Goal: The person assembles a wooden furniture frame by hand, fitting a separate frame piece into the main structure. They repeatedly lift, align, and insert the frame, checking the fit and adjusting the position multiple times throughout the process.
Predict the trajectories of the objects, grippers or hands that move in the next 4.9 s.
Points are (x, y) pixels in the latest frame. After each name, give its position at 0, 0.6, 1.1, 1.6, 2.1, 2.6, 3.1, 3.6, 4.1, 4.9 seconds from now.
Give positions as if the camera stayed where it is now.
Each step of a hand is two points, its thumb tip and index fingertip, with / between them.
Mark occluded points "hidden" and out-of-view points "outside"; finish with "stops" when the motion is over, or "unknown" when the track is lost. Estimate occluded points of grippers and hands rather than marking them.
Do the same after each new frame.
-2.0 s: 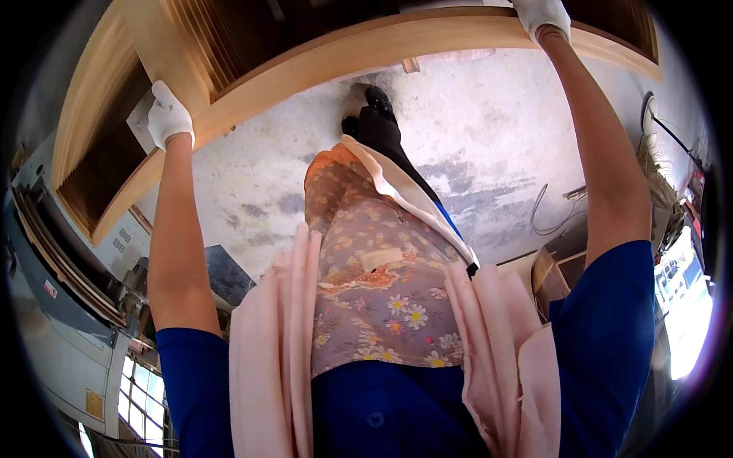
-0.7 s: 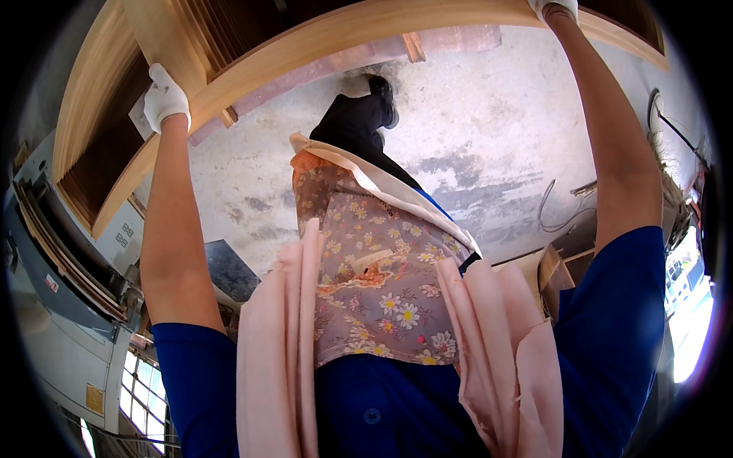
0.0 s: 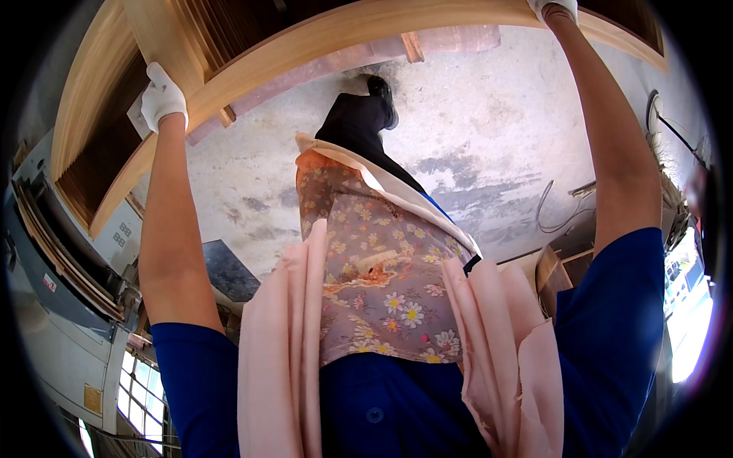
left hand: (153, 61)/(163, 82) (155, 64)/(165, 80) (156, 66)/(171, 78) (156, 64)/(171, 76) (188, 55)/(201, 74) (177, 58)/(195, 72) stops

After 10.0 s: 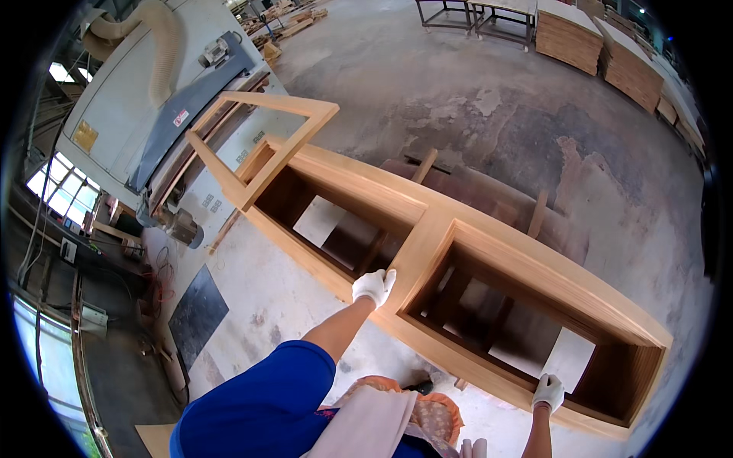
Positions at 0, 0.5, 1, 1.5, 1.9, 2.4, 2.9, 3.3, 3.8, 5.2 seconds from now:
light wooden door frame with crossbar: (253, 140) (253, 140) (253, 140) (253, 140) (253, 140) (253, 140) (253, 140) (253, 140) (253, 140) (277, 164)
left hand: (393, 272)/(384, 284) (390, 274)/(381, 285) (391, 274)/(381, 285) (391, 275)/(381, 285) (392, 274)/(382, 285) (392, 278)/(382, 288) (392, 281)/(383, 287) (391, 280)/(382, 288) (391, 276)/(381, 275) (288, 236)/(289, 239)

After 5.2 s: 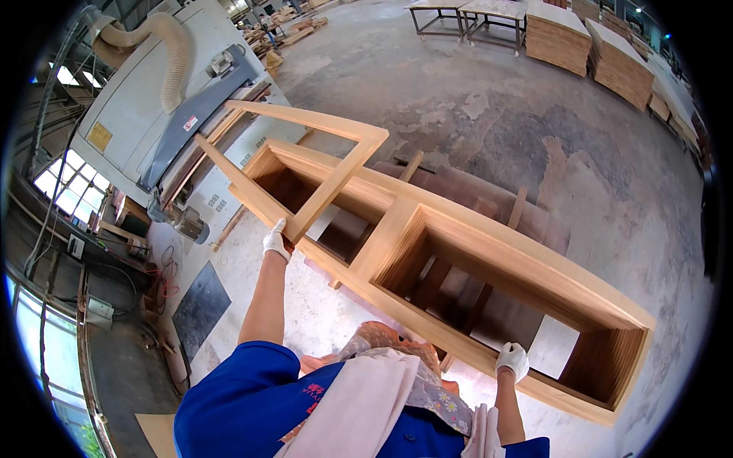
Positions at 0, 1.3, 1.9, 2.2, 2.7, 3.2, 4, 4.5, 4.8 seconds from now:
light wooden door frame with crossbar: (275, 160) (282, 164) (284, 166) (287, 168) (289, 170) (291, 171) (283, 171) (278, 170) (288, 173)
left hand: (282, 218)/(283, 221) (300, 227)/(302, 231) (302, 229)/(312, 234) (306, 232)/(315, 238) (315, 238)/(323, 245) (324, 244)/(334, 249) (354, 249)/(365, 256) (358, 261)/(371, 262) (343, 273)/(364, 270)
right hand: (511, 344)/(509, 352) (511, 344)/(509, 351) (511, 343)/(509, 351) (511, 343)/(509, 351) (511, 343)/(510, 351) (512, 342)/(511, 349) (419, 243)/(407, 245) (394, 238)/(388, 241) (391, 243)/(385, 247)

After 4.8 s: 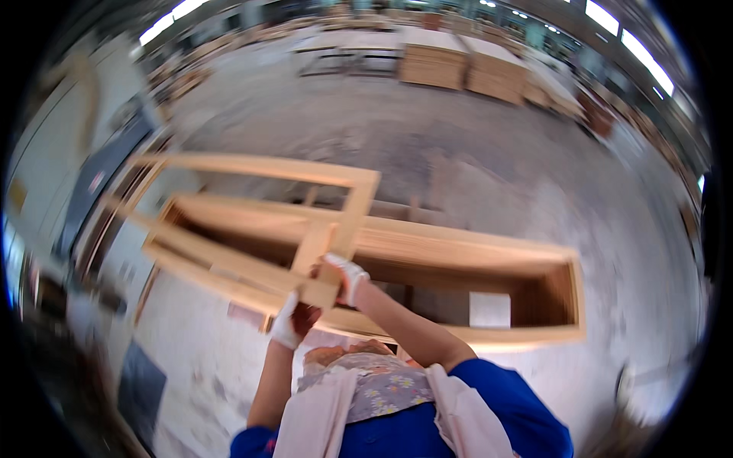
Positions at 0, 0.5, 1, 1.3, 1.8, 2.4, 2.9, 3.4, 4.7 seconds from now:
light wooden door frame with crossbar: (218, 208) (214, 206) (245, 231) (238, 229) (259, 232) (342, 259) (353, 258) (377, 274) (410, 285)
left hand: (290, 292)/(306, 287) (257, 285)/(275, 282) (215, 277)/(229, 268) (194, 262)/(212, 262) (235, 275)/(243, 277) (323, 303)/(330, 301) (323, 308)/(329, 307) (323, 310)/(329, 316) (319, 316)/(315, 330)
right hand: (324, 256)/(318, 262) (333, 266)/(329, 271) (456, 307)/(443, 307) (524, 332)/(523, 330) (570, 319)/(573, 315) (606, 320)/(606, 317) (603, 312)/(606, 306) (592, 310)/(594, 307) (568, 325)/(574, 321)

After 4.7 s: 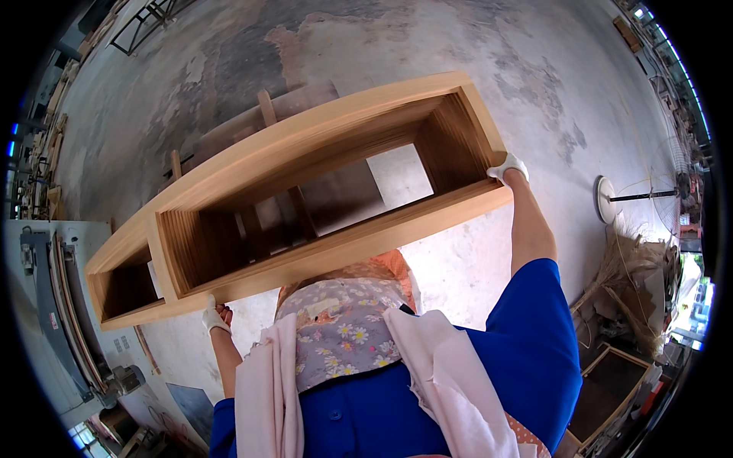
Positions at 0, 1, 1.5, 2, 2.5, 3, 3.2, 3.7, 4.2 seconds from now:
light wooden door frame with crossbar: (258, 215) (265, 203) (234, 222) (224, 236) (218, 229) stops
left hand: (209, 293)/(212, 307) (208, 280)/(220, 282) (225, 268)/(239, 266) (233, 274)/(235, 285) (234, 276)/(233, 288) (228, 276)/(230, 291) (226, 281)/(229, 301) (226, 279)/(227, 302) (222, 275)/(225, 295)
right hand: (492, 173)/(502, 164) (487, 175)/(503, 164) (493, 173)/(499, 164) (500, 170)/(517, 150) (499, 172)/(515, 149) (502, 175)/(517, 154) (504, 175)/(520, 150) (502, 174)/(510, 163) (493, 166)/(514, 152)

